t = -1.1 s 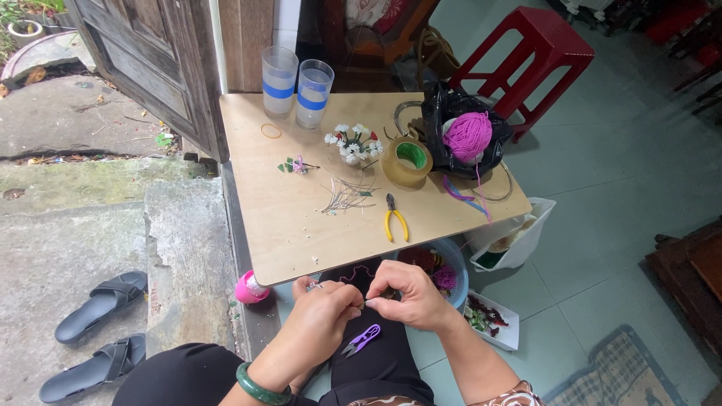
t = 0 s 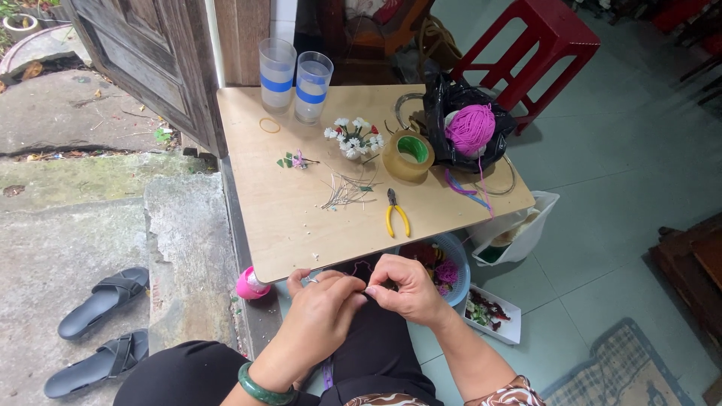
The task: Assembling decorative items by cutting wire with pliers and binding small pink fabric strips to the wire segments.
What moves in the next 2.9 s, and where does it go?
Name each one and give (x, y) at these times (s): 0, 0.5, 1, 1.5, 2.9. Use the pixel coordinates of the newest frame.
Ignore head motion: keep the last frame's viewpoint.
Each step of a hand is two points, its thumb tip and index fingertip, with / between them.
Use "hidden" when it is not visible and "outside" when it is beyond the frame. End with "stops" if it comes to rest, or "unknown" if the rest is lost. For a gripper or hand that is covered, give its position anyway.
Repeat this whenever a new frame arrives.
left hand: (360, 297)/(363, 295) (349, 295)/(357, 299) (361, 297)/(352, 292) (349, 285)/(352, 289) (367, 300)/(359, 295)
right hand: (367, 287)/(373, 292) (367, 289)/(366, 287) (365, 283)/(373, 290) (364, 279)/(361, 282) (435, 256)/(452, 230)

